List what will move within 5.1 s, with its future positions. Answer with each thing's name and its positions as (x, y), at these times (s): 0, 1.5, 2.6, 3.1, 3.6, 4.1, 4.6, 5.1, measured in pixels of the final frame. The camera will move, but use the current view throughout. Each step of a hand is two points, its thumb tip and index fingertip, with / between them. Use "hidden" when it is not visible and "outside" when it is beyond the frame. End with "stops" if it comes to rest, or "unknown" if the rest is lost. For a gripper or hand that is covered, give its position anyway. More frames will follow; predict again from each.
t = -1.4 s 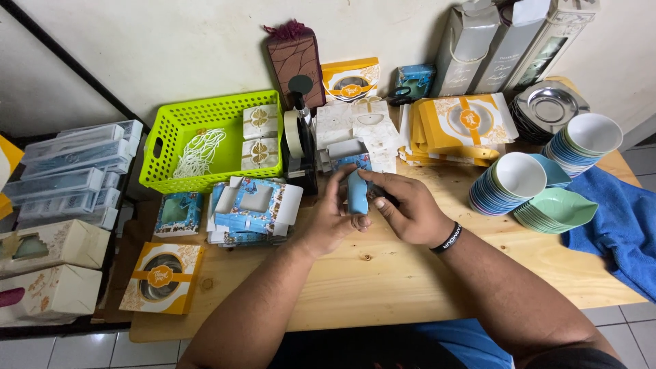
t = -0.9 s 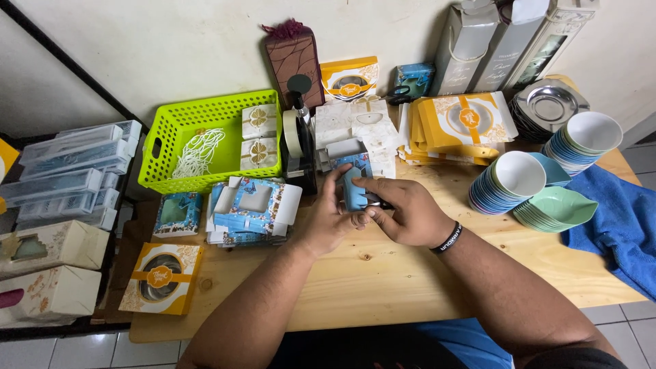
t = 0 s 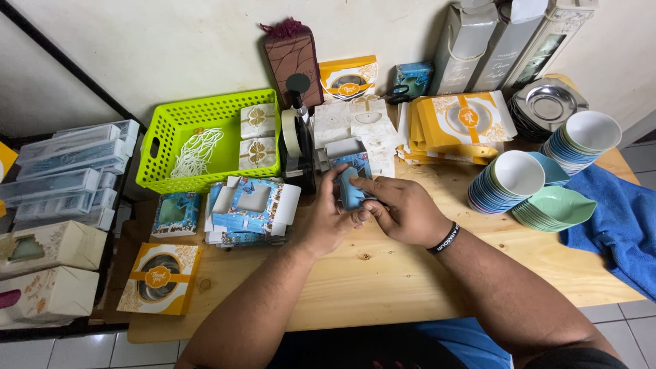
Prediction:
small blue plastic dish: (351, 190) (367, 208) (359, 199) stops
left hand: (369, 213)/(344, 169) (385, 236)/(368, 186) (376, 218)/(359, 185) (378, 218)/(362, 192) (378, 219)/(363, 197) stops
right hand: (368, 200)/(352, 179) (366, 197)/(351, 187) (373, 191)/(355, 176) (373, 190)/(358, 177) stops

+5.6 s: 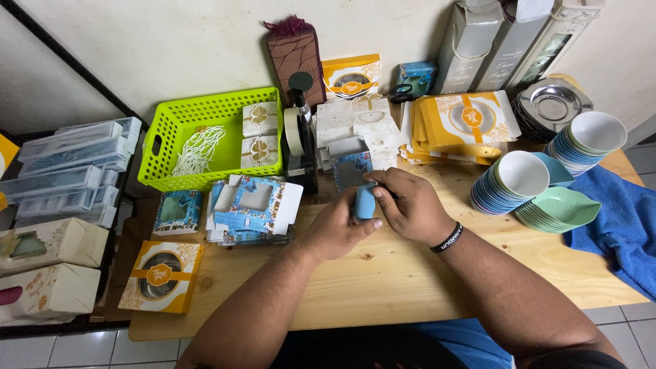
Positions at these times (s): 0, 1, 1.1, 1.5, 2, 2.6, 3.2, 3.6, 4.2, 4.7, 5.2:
right hand: (375, 184)/(364, 176) (375, 182)/(365, 177) (375, 182)/(365, 177) (375, 184)/(363, 181) (373, 184)/(362, 182) (374, 183)/(368, 182) (373, 191)/(363, 174) (377, 195)/(370, 155) (381, 185)/(376, 158) (377, 191)/(367, 166) (377, 185)/(364, 171)

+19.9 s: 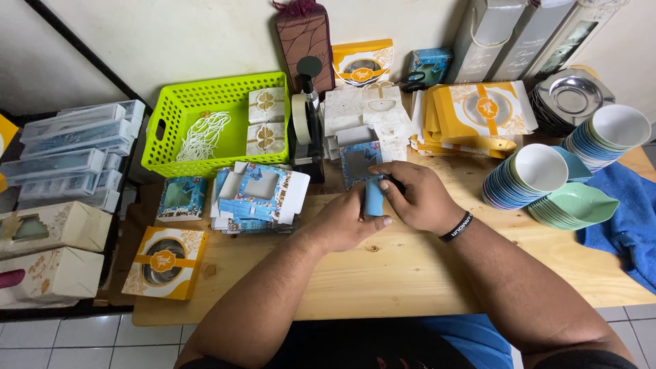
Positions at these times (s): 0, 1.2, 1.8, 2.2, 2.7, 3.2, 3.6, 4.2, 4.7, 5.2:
small black-handled metal tool: (396, 183) (395, 183) (395, 184) (395, 183) (396, 183) (395, 183) (393, 178) (402, 170) (393, 182) (383, 188)
left hand: (390, 219)/(371, 195) (391, 220)/(373, 192) (392, 220)/(372, 192) (390, 220)/(372, 194) (391, 221)/(372, 193) (389, 222)/(371, 194) (392, 225)/(372, 195) (391, 213)/(369, 187) (391, 212)/(382, 178) (385, 215)/(380, 174)
right hand: (382, 177)/(371, 169) (381, 176)/(372, 169) (381, 176)/(372, 170) (381, 176)/(372, 170) (381, 176)/(371, 168) (381, 176)/(372, 172) (391, 172)/(372, 164) (384, 169)/(381, 162) (380, 179)/(372, 168) (372, 195)/(363, 183)

